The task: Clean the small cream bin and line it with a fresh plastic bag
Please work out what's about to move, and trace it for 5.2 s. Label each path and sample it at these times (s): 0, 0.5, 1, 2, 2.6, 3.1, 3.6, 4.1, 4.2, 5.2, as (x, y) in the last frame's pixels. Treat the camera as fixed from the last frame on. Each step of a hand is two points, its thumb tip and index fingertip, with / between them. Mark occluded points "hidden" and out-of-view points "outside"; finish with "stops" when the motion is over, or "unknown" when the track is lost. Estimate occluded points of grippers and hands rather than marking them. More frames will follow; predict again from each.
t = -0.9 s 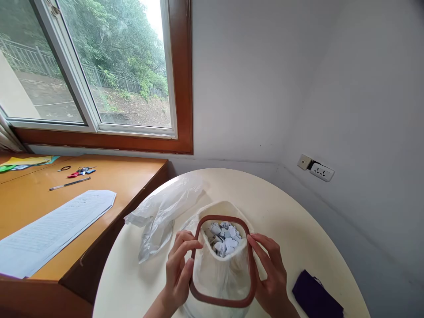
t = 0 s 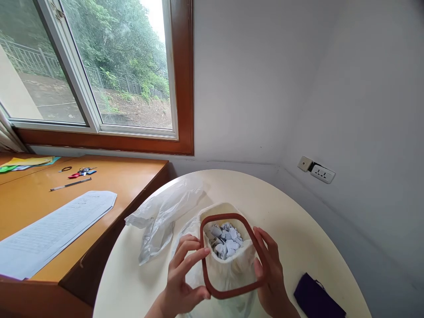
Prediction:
brown square bin rim: (232, 255) (226, 235) (227, 233) (229, 230) (228, 227) (228, 227) (228, 228) (234, 228) (234, 227) (228, 225)
left hand: (207, 298)/(209, 252) (213, 269)/(208, 239) (214, 262)/(210, 236) (208, 257)/(210, 230) (208, 256)/(210, 230) (202, 248)/(213, 231) (200, 246)/(213, 231) (237, 229)/(229, 193) (244, 223)/(234, 190) (253, 228)/(238, 198)
right hand: (258, 259)/(255, 233) (251, 256)/(256, 229) (253, 253)/(256, 227) (255, 254)/(264, 230) (254, 251)/(257, 228) (258, 249)/(255, 228) (257, 248)/(254, 229) (250, 253)/(258, 230) (250, 253)/(258, 230) (248, 256)/(255, 232)

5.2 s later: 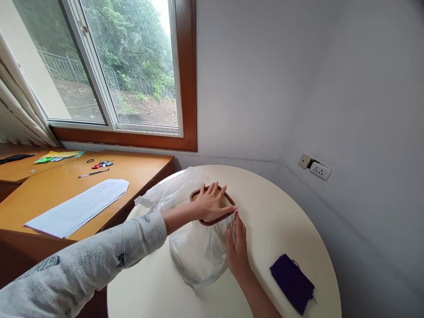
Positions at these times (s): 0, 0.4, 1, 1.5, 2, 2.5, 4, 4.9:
brown square bin rim: (213, 205) (200, 207) (202, 202) (209, 185) (206, 180) stops
small cream bin: (212, 227) (201, 229) (202, 223) (209, 203) (207, 196) stops
translucent liner bag with paper scraps: (203, 241) (197, 241) (199, 235) (210, 213) (209, 204) (210, 200) stops
folded purple cloth: (291, 283) (291, 283) (291, 283) (291, 283) (291, 283) (291, 283) (183, 224) (184, 225)
left hand: (234, 208)/(226, 186) (201, 195)/(200, 194) (191, 220)/(196, 220) (214, 200)/(214, 199) (212, 192)/(213, 191) (198, 204)/(204, 194) (167, 226)/(169, 227) (186, 276)/(195, 252)
right hand: (229, 231)/(236, 213) (234, 232)/(241, 214) (240, 231)/(246, 214) (238, 231)/(242, 214) (236, 233)/(241, 215) (256, 266)/(260, 244) (179, 239)/(178, 224) (227, 275)/(226, 250)

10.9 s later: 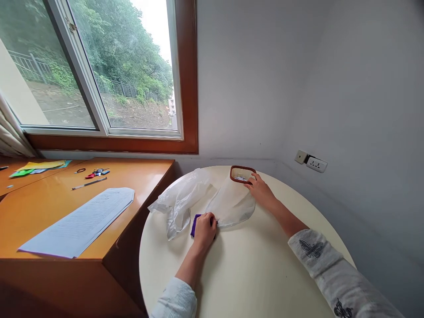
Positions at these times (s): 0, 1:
brown square bin rim: (243, 175) (265, 179)
small cream bin: (241, 190) (263, 194)
translucent liner bag with paper scraps: (235, 200) (251, 202)
right hand: (246, 184)/(246, 183) (271, 188)/(270, 189)

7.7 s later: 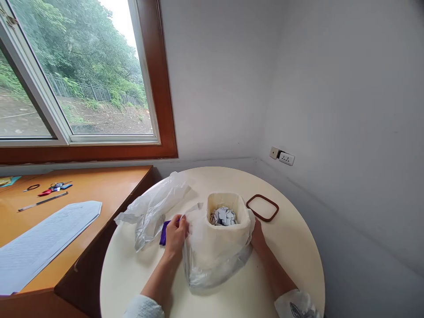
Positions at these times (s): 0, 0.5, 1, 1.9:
translucent liner bag with paper scraps: (218, 241) (217, 239) (221, 211) (223, 233)
left hand: (187, 216)/(187, 222) (184, 212)/(193, 214) (180, 184)/(188, 186) (148, 265)/(168, 218)

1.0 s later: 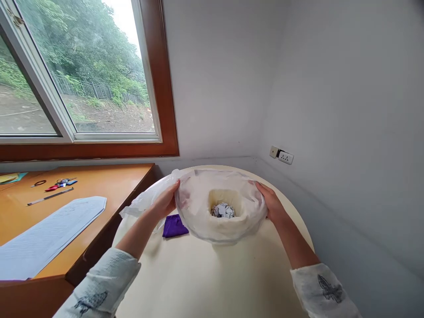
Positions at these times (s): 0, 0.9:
translucent liner bag with paper scraps: (221, 206) (223, 224)
left hand: (182, 180)/(190, 182) (154, 251)/(172, 211)
right hand: (256, 184)/(249, 181) (290, 259)/(273, 232)

